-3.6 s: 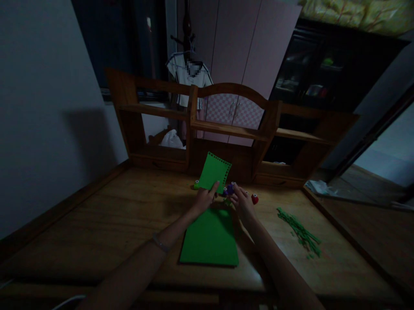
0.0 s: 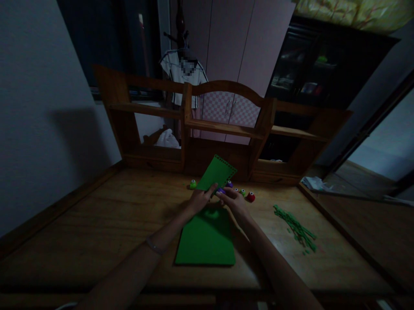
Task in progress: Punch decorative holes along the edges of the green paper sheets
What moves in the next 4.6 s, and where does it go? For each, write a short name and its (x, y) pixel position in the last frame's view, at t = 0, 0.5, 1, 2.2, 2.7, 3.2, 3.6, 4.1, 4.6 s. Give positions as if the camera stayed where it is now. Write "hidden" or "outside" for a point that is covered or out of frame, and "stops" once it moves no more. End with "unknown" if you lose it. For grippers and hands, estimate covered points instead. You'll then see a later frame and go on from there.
green paper sheet with punched edges: (216, 174) (217, 174) (217, 174) hidden (214, 173) (212, 172) (210, 171) (210, 171) (207, 173)

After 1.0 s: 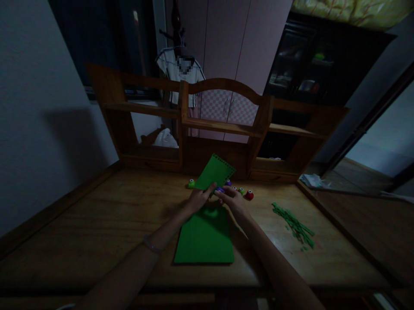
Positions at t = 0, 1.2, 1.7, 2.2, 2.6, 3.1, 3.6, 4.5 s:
green paper sheet with punched edges: (215, 173) hidden (213, 172) (210, 171) (208, 170) (208, 170) (206, 172) (207, 174)
purple craft hole punch: (219, 190) (221, 192) (218, 191) (216, 193) (215, 193) (215, 193) (219, 192) (231, 190)

